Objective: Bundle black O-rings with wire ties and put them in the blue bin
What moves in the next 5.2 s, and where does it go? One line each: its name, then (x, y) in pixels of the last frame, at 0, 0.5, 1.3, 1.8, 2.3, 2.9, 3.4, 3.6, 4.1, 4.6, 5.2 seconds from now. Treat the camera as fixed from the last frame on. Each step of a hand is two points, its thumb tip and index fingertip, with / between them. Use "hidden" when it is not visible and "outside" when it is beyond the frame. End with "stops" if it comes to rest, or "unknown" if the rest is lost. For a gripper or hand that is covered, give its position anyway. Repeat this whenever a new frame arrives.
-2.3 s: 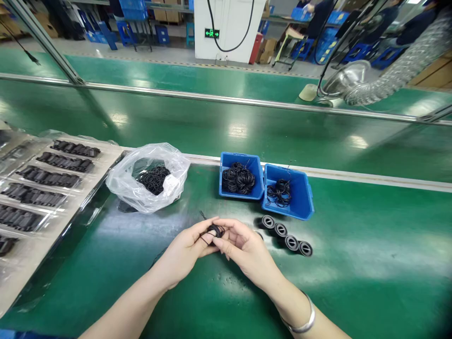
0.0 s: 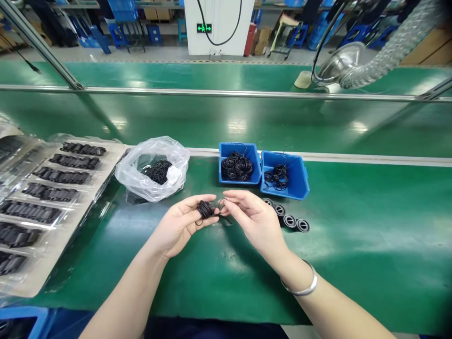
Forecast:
bunch of black O-rings: (205, 209) (212, 215) (205, 206) (211, 214) (212, 219) (211, 219) (209, 222) (205, 215) (207, 215) (211, 220) (203, 210)
stack of black O-rings: hidden hidden hidden hidden hidden hidden (223, 218) (227, 212) (238, 205) (237, 213) (240, 200)
left hand: (207, 209)/(214, 197) (214, 215)/(220, 198) (209, 205)/(212, 199) (216, 212)/(221, 205) (218, 219)/(224, 205) (214, 218)/(222, 211) (216, 220)/(219, 216) (211, 212)/(213, 210) (211, 213)/(215, 211) (214, 217)/(222, 216) (209, 207)/(212, 206)
right hand: (228, 203)/(225, 196) (222, 210)/(221, 212) (208, 222)/(207, 226) (225, 209)/(224, 215) (224, 221)/(225, 225) (220, 223)/(223, 228) (226, 221)/(230, 228) (231, 213)/(232, 220) (236, 206)/(230, 212) (220, 224)/(223, 231) (242, 201)/(238, 206)

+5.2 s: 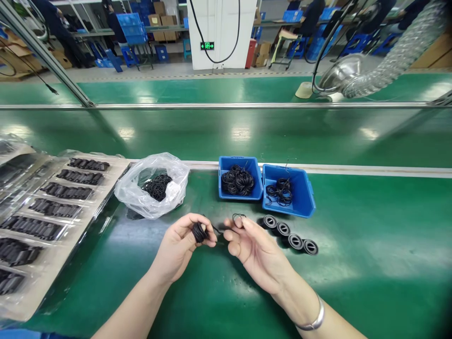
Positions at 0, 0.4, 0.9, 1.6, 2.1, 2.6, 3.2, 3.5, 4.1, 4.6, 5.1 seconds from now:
bunch of black O-rings: (199, 232) (209, 236) (207, 240) (210, 239) (207, 240) (204, 233) (211, 244) (206, 240) (201, 231) (208, 238) (211, 244)
stack of black O-rings: (239, 220) (246, 227) (244, 233) (243, 232) (241, 231) (247, 221) (243, 233) (237, 233) (243, 221) (249, 224) (241, 235)
left hand: (205, 228)/(209, 227) (212, 235)/(216, 230) (214, 235)/(216, 232) (212, 236)/(218, 232) (213, 237)/(220, 233) (208, 230)/(213, 226) (213, 241)/(224, 240) (211, 238)/(217, 234) (207, 228)/(213, 225) (211, 236)/(217, 231) (211, 241)/(220, 238)
right hand: (240, 222)/(236, 227) (229, 233)/(229, 242) (223, 239)/(227, 250) (221, 239)/(221, 241) (223, 237)/(228, 251) (239, 221)/(235, 227) (223, 244)/(228, 256) (223, 240)/(224, 247) (243, 220)/(240, 225) (235, 225)/(228, 232) (220, 248)/(224, 254)

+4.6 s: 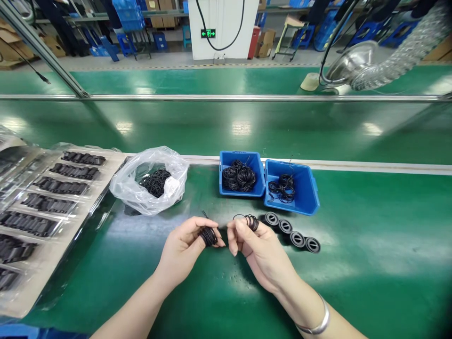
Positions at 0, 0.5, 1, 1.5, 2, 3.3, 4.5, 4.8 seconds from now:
bunch of black O-rings: (208, 236) (211, 242) (204, 234) (205, 236) (209, 241) (204, 239) (211, 250) (212, 251)
stack of black O-rings: (251, 222) (243, 233) (246, 219) (252, 220) (244, 232) (249, 229) (240, 235) (241, 236)
left hand: (211, 234)/(217, 228) (211, 239)/(220, 236) (210, 230)/(212, 228) (210, 232)/(216, 229) (212, 237)/(218, 233) (211, 234)/(213, 234) (209, 243)/(223, 242) (208, 245)/(222, 242)
right hand: (236, 223)/(229, 230) (220, 247)/(224, 253) (242, 221)/(236, 224) (245, 220)/(238, 229) (221, 248)/(220, 241) (227, 238)/(225, 241) (224, 248)/(227, 257) (222, 250)/(226, 256)

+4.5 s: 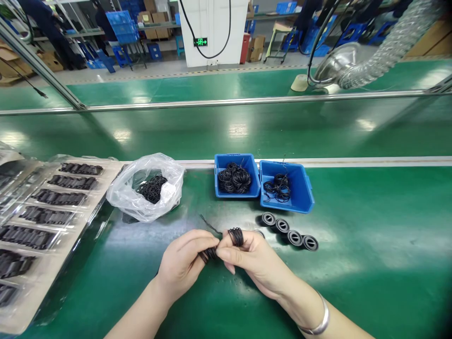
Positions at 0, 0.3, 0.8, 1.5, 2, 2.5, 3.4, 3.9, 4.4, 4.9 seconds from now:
bunch of black O-rings: (208, 253) (209, 254) (209, 254) (198, 243) (206, 249) (204, 252) (203, 242) (207, 248) (205, 250) (207, 252)
stack of black O-rings: (236, 236) (237, 237) (236, 235) (241, 220) (238, 237) (236, 235) (243, 227) (239, 235) (239, 234) (236, 239)
left hand: (206, 246)/(219, 245) (205, 249)/(218, 245) (205, 250)/(217, 248) (200, 239)/(205, 237) (205, 244)/(214, 243) (201, 245)/(216, 244) (206, 237)/(214, 234) (210, 244)/(216, 239) (205, 245)/(218, 239) (200, 247)/(217, 244)
right hand: (219, 251)/(224, 260) (218, 253)/(223, 259) (221, 250)/(226, 257) (238, 224)/(234, 225) (214, 254)/(214, 251) (221, 243)/(229, 255) (228, 230)/(233, 246) (217, 250)/(223, 258) (219, 249)/(230, 261) (218, 256)/(231, 266)

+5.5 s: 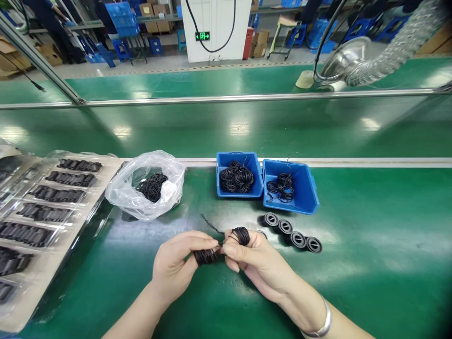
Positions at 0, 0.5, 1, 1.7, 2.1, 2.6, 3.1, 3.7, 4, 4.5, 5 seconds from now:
bunch of black O-rings: (206, 255) (200, 242) (207, 248) (205, 246) (208, 248) (203, 239) (206, 243) (208, 250) (208, 251) (199, 240) (203, 242)
stack of black O-rings: (240, 236) (247, 223) (241, 237) (243, 229) (241, 233) (241, 222) (244, 223) (238, 238) (238, 236) (242, 223) (242, 226)
left hand: (203, 247)/(216, 249) (203, 238)/(209, 232) (205, 242)/(219, 238) (206, 241)/(215, 238) (206, 242)/(220, 239) (208, 238)/(212, 234) (206, 239)/(214, 236) (205, 243)/(221, 236) (199, 244)/(223, 237) (202, 236)/(209, 230) (204, 240)/(216, 232)
right hand: (224, 247)/(237, 258) (237, 225)/(232, 232) (219, 250)/(223, 257) (226, 235)/(227, 245) (221, 244)/(225, 252) (240, 221)/(234, 226) (239, 224)/(237, 232) (216, 253)/(218, 251) (222, 247)/(227, 257) (236, 226)/(230, 229) (232, 225)/(227, 237)

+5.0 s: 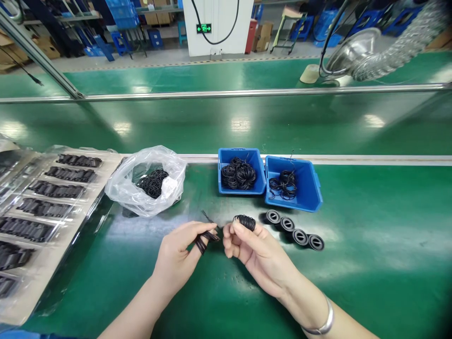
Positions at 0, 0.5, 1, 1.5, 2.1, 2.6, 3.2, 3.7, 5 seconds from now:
bunch of black O-rings: (205, 239) (212, 245) (205, 247) (196, 250) (199, 238) (204, 242) (207, 245) stops
stack of black O-rings: (244, 223) (241, 233) (238, 233) (236, 231) (237, 223) (246, 227) (244, 234) stops
left hand: (205, 236)/(217, 229) (201, 240)/(225, 230) (205, 242)/(231, 235) (206, 240)/(217, 240) (203, 233)/(213, 226) (206, 237)/(215, 231) stops
right hand: (235, 222)/(229, 234) (221, 244)/(225, 252) (224, 243)/(233, 254) (230, 236)/(229, 248) (244, 217)/(235, 228) (227, 236)/(223, 235) (219, 244)/(218, 247) (218, 247)/(219, 247) (216, 246)/(217, 246)

